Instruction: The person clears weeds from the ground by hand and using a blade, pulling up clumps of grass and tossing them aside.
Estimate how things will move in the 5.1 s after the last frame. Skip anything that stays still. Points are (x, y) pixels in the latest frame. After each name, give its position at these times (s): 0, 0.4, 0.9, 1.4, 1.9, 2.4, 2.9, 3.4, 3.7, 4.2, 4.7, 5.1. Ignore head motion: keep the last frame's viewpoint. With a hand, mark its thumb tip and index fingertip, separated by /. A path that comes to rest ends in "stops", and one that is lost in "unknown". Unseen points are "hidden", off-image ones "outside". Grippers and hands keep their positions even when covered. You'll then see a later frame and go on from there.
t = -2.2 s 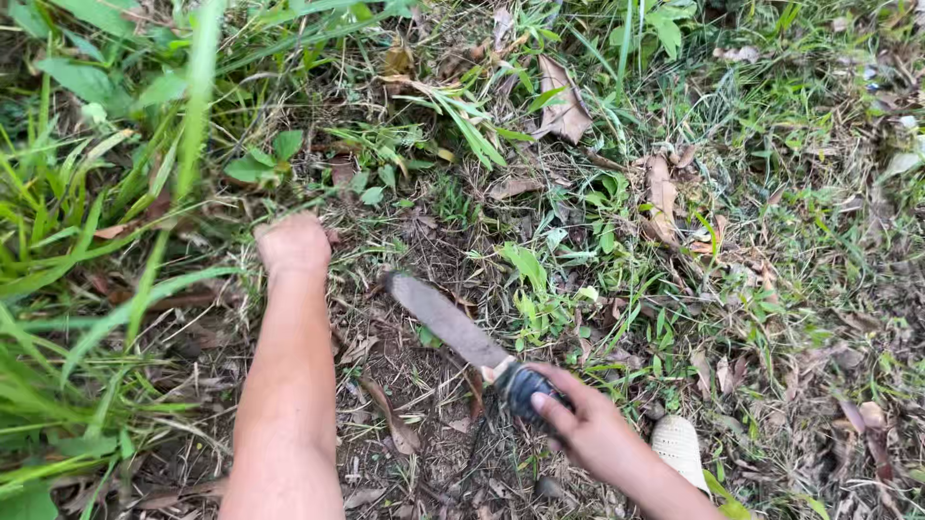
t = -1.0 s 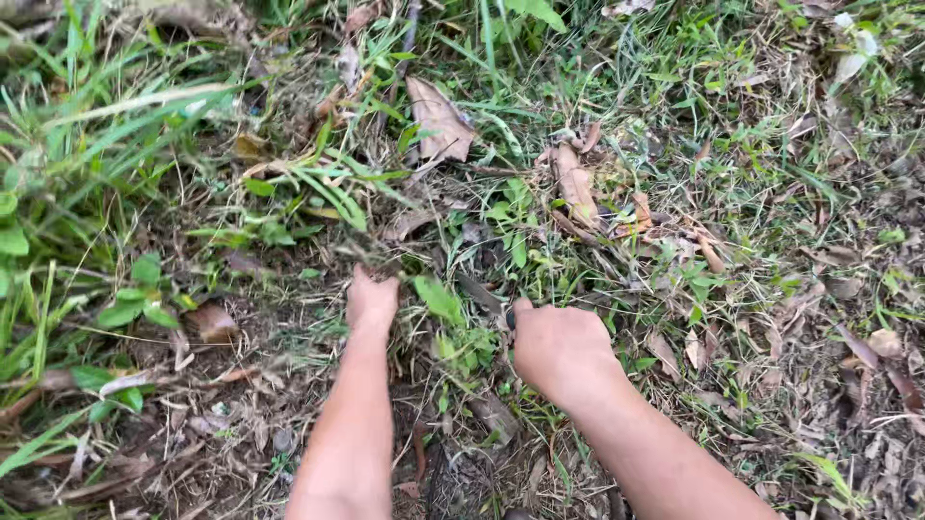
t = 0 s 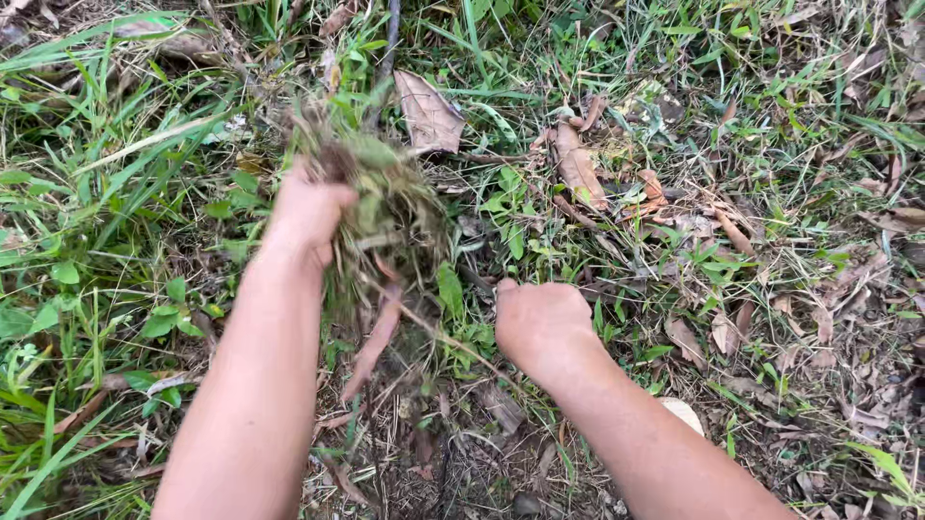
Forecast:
machete with black wrapped handle: (494, 293) (537, 281) (581, 268) (430, 405) outside (268, 471) (308, 462) (243, 508) (287, 460) outside outside (357, 455)
clump of weeds and dry leaves: (373, 217) (447, 159) (331, 271) (331, 271) (331, 271) (331, 271) (331, 271) (331, 271) (331, 271) (331, 271) hidden hidden
left hand: (352, 196)/(338, 145) (519, 229)/(521, 165) (295, 461)/(295, 455) (197, 501)/(180, 483) outside outside (139, 477)/(120, 471) (172, 504)/(173, 507) outside (193, 494)/(161, 474) (145, 482)/(172, 490) outside
right hand: (514, 304)/(519, 301) (510, 298)/(527, 319) (603, 286)/(611, 271) (487, 409)/(486, 380) outside (316, 474)/(322, 456) (369, 459)/(366, 442) outside/(293, 486) (340, 455)/(327, 429) outside outside/(307, 502) (398, 443)/(387, 419)

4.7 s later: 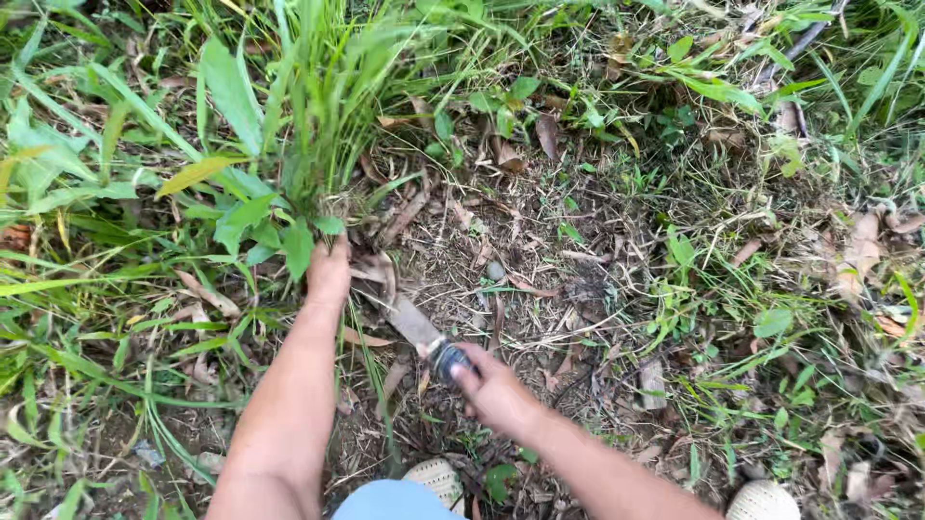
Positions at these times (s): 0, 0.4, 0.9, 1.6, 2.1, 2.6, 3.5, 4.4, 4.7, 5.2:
machete with black wrapped handle: (426, 337) (534, 345) (508, 366) (497, 332) (441, 385) (501, 295) (500, 333) (459, 321) (474, 306) (419, 283)
bunch of long grass with roots: (321, 209) (266, 304) (395, 294) (256, 287) (358, 269) outside (308, 156) (283, 210) (254, 196) (245, 232)
left hand: (347, 234)/(351, 254) (268, 336)/(263, 312) (376, 339)/(379, 306) (254, 337)/(259, 312) (361, 312)/(352, 283) (127, 276)/(93, 265) (343, 212)/(325, 191) (334, 224)/(317, 224) (315, 222)/(315, 209) (300, 255)/(320, 267)
right hand: (464, 370)/(465, 345) (585, 364)/(573, 338) (567, 388)/(551, 364) (556, 343)/(540, 324) (493, 418)/(484, 413) (561, 326)/(547, 300) (551, 392)/(546, 359) (511, 365)/(504, 335) (534, 351)/(525, 324) (448, 322)/(451, 298)

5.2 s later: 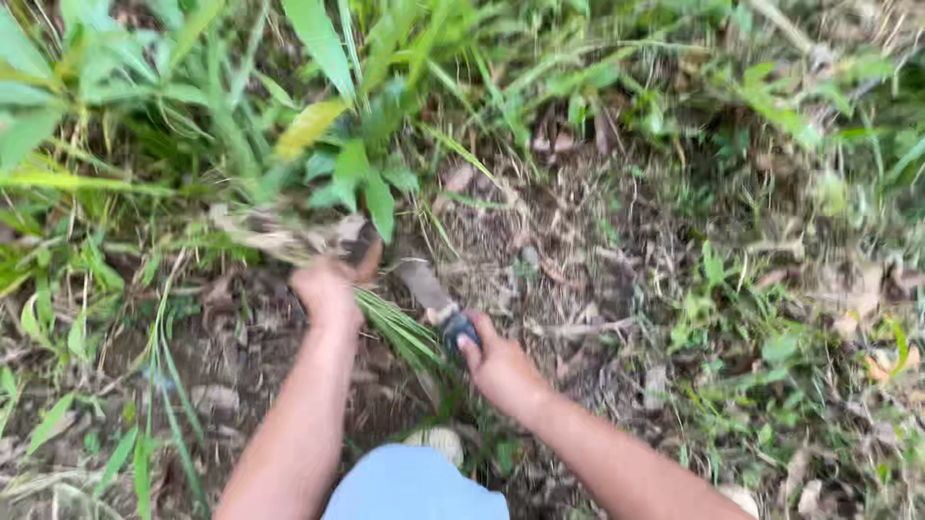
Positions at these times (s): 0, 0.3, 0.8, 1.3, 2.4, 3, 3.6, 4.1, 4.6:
machete with black wrapped handle: (438, 306) (473, 317) (440, 326) (476, 331) (472, 327) (439, 313) stops
bunch of long grass with roots: (289, 238) (256, 210) (296, 212) (314, 197) (314, 191) (304, 199) (296, 206) (269, 209) (378, 213)
left hand: (321, 266)/(338, 280) (301, 228)/(300, 222) (318, 227)/(317, 217) (371, 244)/(336, 218) (362, 229)/(351, 221) (351, 231)/(340, 225) (356, 238)/(341, 225) (325, 234)/(329, 237) (394, 258)/(391, 227)
right hand: (462, 348)/(466, 325) (530, 363)/(522, 323) (474, 367)/(467, 352) (532, 376)/(525, 349) (517, 371)/(506, 349) (477, 360)/(481, 332) (478, 356)/(470, 345) (476, 356)/(471, 339) (468, 353)/(468, 334)

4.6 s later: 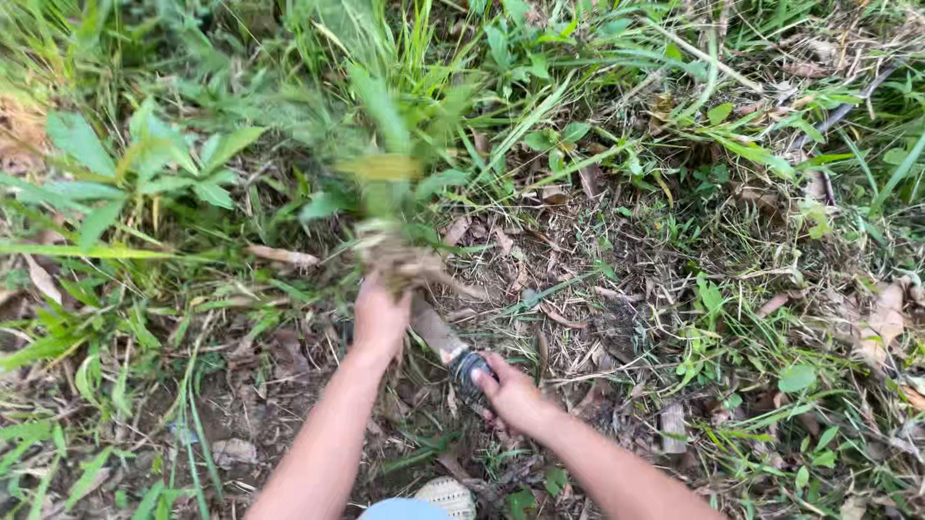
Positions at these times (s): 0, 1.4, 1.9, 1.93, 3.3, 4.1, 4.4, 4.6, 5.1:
machete with black wrapped handle: (448, 345) (473, 342) (507, 374) (516, 365) (541, 300) (543, 294) (568, 307) (525, 305) (528, 310)
bunch of long grass with roots: (387, 248) (312, 272) (444, 243) (441, 243) (471, 192) (360, 206) (390, 192) (479, 176) (461, 203)
left hand: (403, 290)/(400, 261) (334, 319)/(334, 307) (413, 268)/(409, 264) (412, 262)/(409, 265) (456, 219)/(446, 212) (397, 231)/(385, 229) (437, 203)/(408, 191) (500, 225)/(468, 198) (472, 236)/(462, 234)
right hand: (475, 381)/(476, 363) (516, 385)/(508, 369) (555, 429)/(548, 406) (561, 423)/(553, 400) (576, 348)/(575, 324) (579, 347)/(582, 324) (599, 339)/(593, 325) (546, 347)/(548, 329) (554, 360)/(554, 342)

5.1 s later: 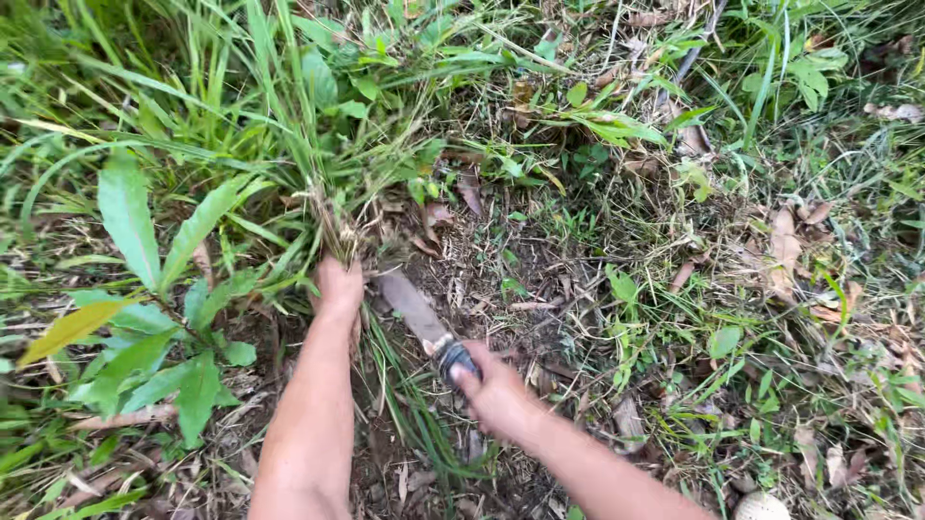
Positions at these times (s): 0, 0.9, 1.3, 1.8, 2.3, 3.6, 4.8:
machete with black wrapped handle: (429, 329) (486, 327) (443, 316) (443, 305) (500, 363) (463, 235) hidden
bunch of long grass with roots: (332, 224) (370, 195) (354, 204) (279, 215) (359, 172) (363, 130) outside
left hand: (355, 257)/(345, 257) (381, 245)/(364, 230) (365, 247)/(346, 239) (313, 246)/(305, 254) (380, 206)/(366, 208) (395, 185)/(388, 182) outside
right hand: (468, 376)/(466, 352) (531, 364)/(521, 345) (475, 366)/(479, 330) (480, 340)/(473, 325) (545, 410)/(541, 385) (491, 283)/(499, 264) (470, 264)/(470, 239)

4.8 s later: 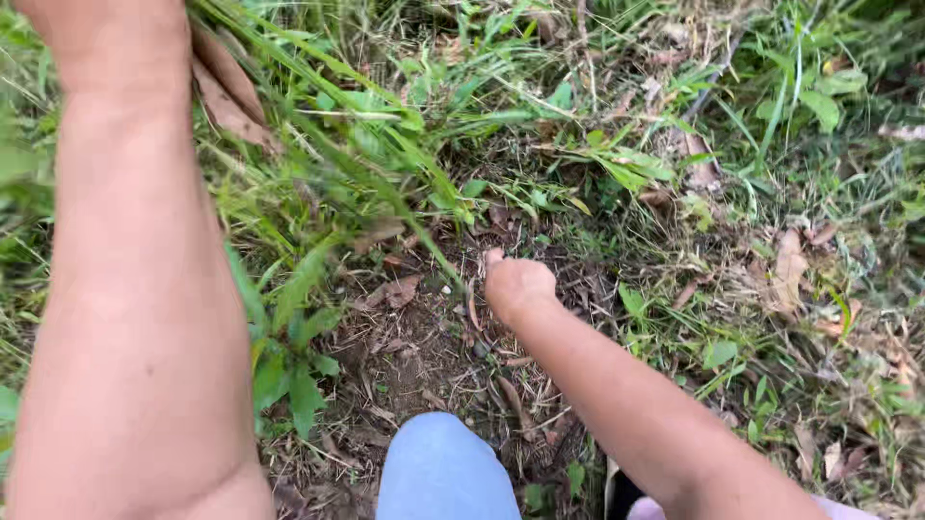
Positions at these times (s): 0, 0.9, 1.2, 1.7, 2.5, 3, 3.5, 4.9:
machete with black wrapped handle: hidden (522, 273) (475, 303) (496, 300) (438, 239) (497, 284) (498, 244) (465, 236)
bunch of long grass with roots: (238, 51) (247, 251) (351, 239) (390, 223) (348, 165) (398, 206) (225, 173) (430, 183)
left hand: outside (294, 291)/(271, 288) (376, 263)/(353, 254) (418, 247)/(394, 227) (360, 223)/(356, 214) (363, 228)/(363, 227) (268, 212)/(251, 219) (392, 201)/(394, 198)
right hand: (503, 286)/(503, 263) (562, 285)/(546, 265) (511, 314)/(499, 297) (528, 322)/(517, 300) (460, 260)/(451, 234) (543, 314)/(532, 294) (541, 277)/(532, 255) (489, 254)/(480, 235)

